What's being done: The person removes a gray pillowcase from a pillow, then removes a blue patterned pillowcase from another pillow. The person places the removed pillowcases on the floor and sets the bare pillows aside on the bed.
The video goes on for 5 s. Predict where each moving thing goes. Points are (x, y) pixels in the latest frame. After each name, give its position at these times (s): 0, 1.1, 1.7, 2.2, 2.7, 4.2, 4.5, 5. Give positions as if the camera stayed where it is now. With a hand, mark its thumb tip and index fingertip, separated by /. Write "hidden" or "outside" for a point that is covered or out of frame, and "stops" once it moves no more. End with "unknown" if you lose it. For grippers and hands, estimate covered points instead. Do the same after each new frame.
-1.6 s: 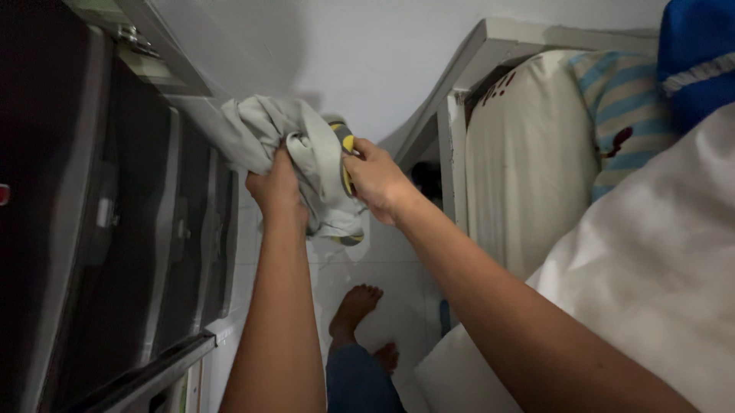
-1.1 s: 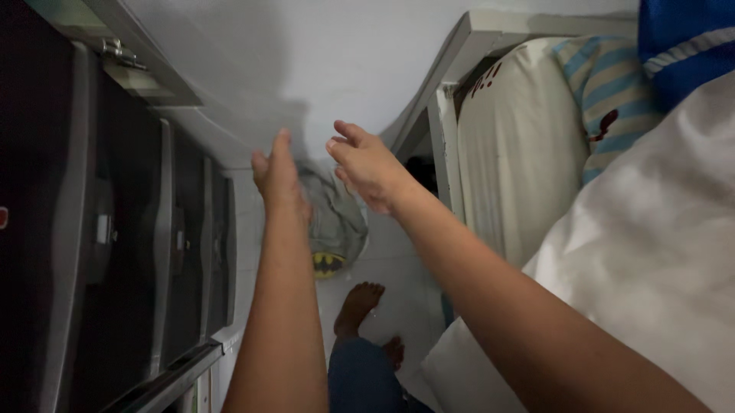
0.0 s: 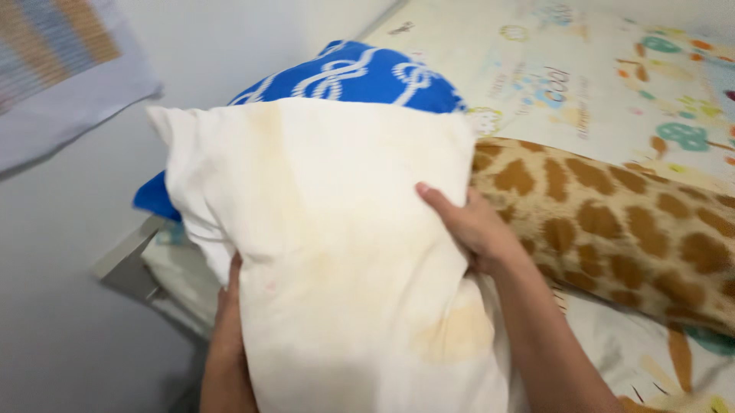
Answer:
white pillow with yellow stains: (350, 258) outside hidden hidden outside outside outside outside
left hand: (236, 256)/(261, 265) outside unknown

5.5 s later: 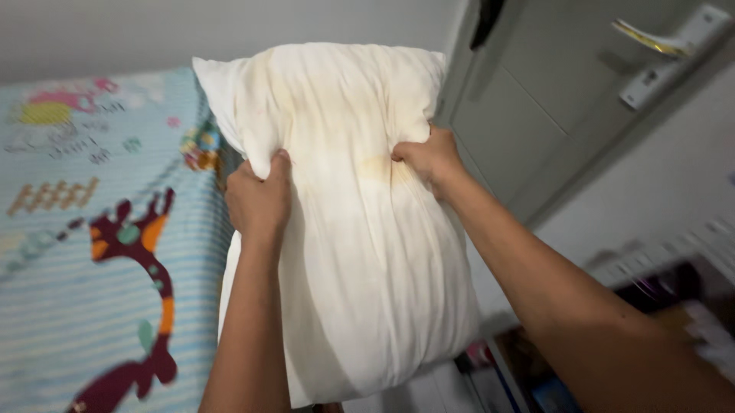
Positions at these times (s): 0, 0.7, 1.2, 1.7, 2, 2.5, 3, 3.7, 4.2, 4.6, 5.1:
white pillow with yellow stains: (345, 212) (430, 307) (422, 319) (421, 316) (420, 309) (420, 308) (410, 354) stops
left hand: (283, 155)/(272, 170) (389, 276)/(373, 274) (386, 305)/(368, 298) (386, 308)/(369, 304) (389, 305)/(369, 299) (420, 295)/(397, 283) (421, 291)/(403, 281) (341, 360)/(298, 337) unknown
right hand: (396, 157)/(401, 143) (481, 255)/(482, 250) (473, 279)/(475, 275) (466, 282)/(470, 276) (462, 282)/(465, 276) (441, 287)/(438, 275) (427, 286)/(424, 277) (355, 333)/(335, 310) unknown

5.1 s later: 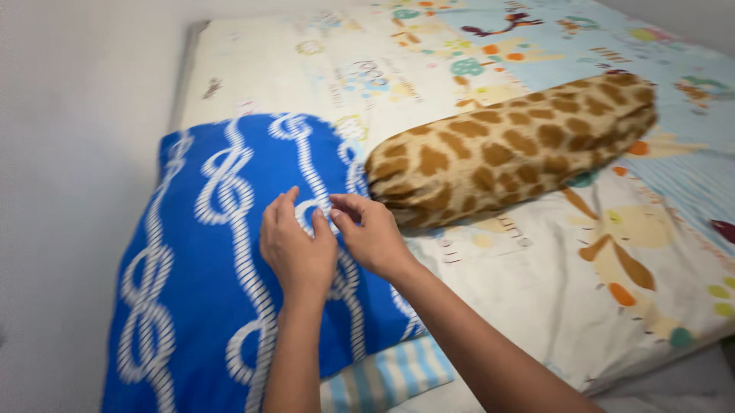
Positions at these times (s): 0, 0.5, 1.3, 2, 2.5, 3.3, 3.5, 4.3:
blue rope-patterned pillowcase: (241, 258) (241, 258) (209, 223) (243, 200) (257, 231) (250, 230) (251, 224) (310, 207)
left hand: (318, 211)/(294, 189) (307, 321)/(263, 275) (268, 223)/(255, 192) (224, 184)/(229, 198) (242, 186)/(248, 200) (293, 184)/(225, 167) (286, 184)/(232, 166) (285, 117)/(277, 125)
right hand: (334, 213)/(333, 197) (296, 278)/(298, 241) (321, 192)/(311, 183) (274, 188)/(289, 188) (288, 224)/(301, 218) (294, 202)/(348, 165) (291, 204)/(342, 168) (338, 142)/(349, 149)

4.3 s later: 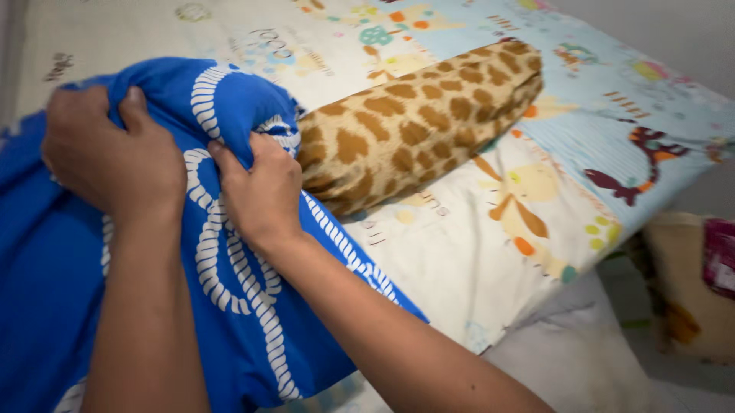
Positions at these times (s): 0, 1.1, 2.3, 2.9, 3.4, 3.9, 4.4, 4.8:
blue rope-patterned pillowcase: (189, 229) (302, 185) (416, 139) (339, 135) (218, 129) (177, 236) (169, 265) (210, 257)
right hand: (212, 145)/(231, 151) (349, 198)/(348, 184) (463, 106)/(484, 99) (428, 62)/(426, 67) (363, 79)/(351, 78) (221, 279)/(237, 257) (298, 252)/(297, 275) (337, 253)/(331, 258)

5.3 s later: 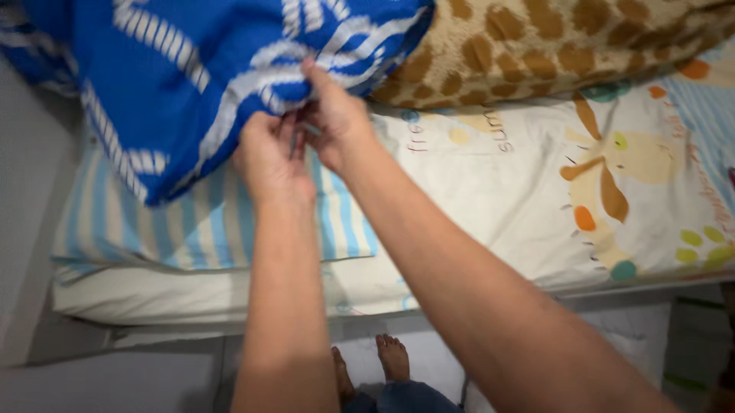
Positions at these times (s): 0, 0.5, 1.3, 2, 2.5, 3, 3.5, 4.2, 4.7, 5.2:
blue rope-patterned pillowcase: (218, 69) (194, 4) outside outside outside outside outside outside outside outside
plain white pillow: hidden hidden hidden hidden (170, 36) (266, 95) (150, 36) (194, 107) (66, 60) (102, 68)
left hand: (268, 111)/(273, 108) (200, 49)/(212, 67) (139, 73)/(178, 64) (53, 50)/(88, 41) (127, 37)/outside outside outside (165, 37)/outside outside outside
right hand: (307, 63)/(295, 78) outside/(258, 28) (270, 81)/(260, 66) (214, 44)/(209, 44) (185, 79)/(190, 68) (95, 58)/(94, 10) (181, 59)/(190, 61) (216, 73)/(240, 64) (223, 47)/(237, 42) (232, 77)/(239, 70)

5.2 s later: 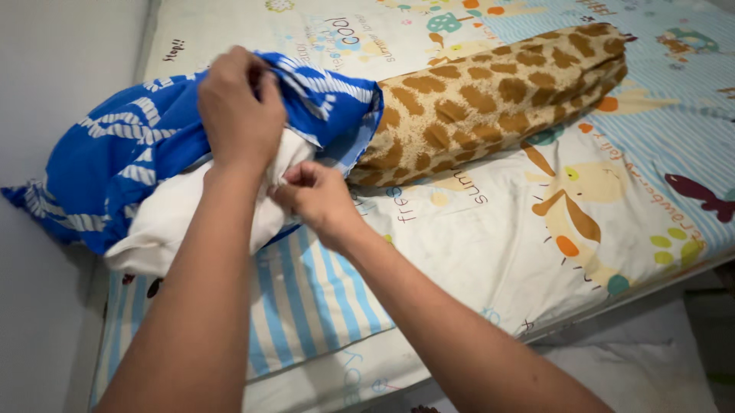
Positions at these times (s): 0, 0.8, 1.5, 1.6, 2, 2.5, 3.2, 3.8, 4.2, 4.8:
blue rope-patterned pillowcase: (172, 138) (163, 156) (176, 160) (165, 166) (168, 178) (132, 192) (174, 172) (266, 173) (246, 178) (281, 182)
plain white pillow: (189, 212) (258, 235) (274, 237) (283, 234) (300, 225) (276, 226) (249, 289) (331, 288) (336, 285) (327, 298)
left hand: (277, 78)/(265, 73) (278, 154)/(270, 137) (300, 111)/(310, 90) (306, 119)/(313, 97) (329, 118)/(324, 89) (247, 73)/(236, 72) (330, 129)/(319, 116) (351, 199)/(322, 158) (370, 260)/(365, 231) (365, 223)/(326, 215)
right hand: (278, 193)/(282, 187) (274, 168)/(305, 145) (298, 157)/(313, 158) (313, 145)/(324, 143) (295, 152)/(302, 136) (282, 211)/(286, 193) (310, 107)/(308, 102) (323, 137)/(318, 114) (325, 157)/(308, 153) (338, 209)/(301, 205)

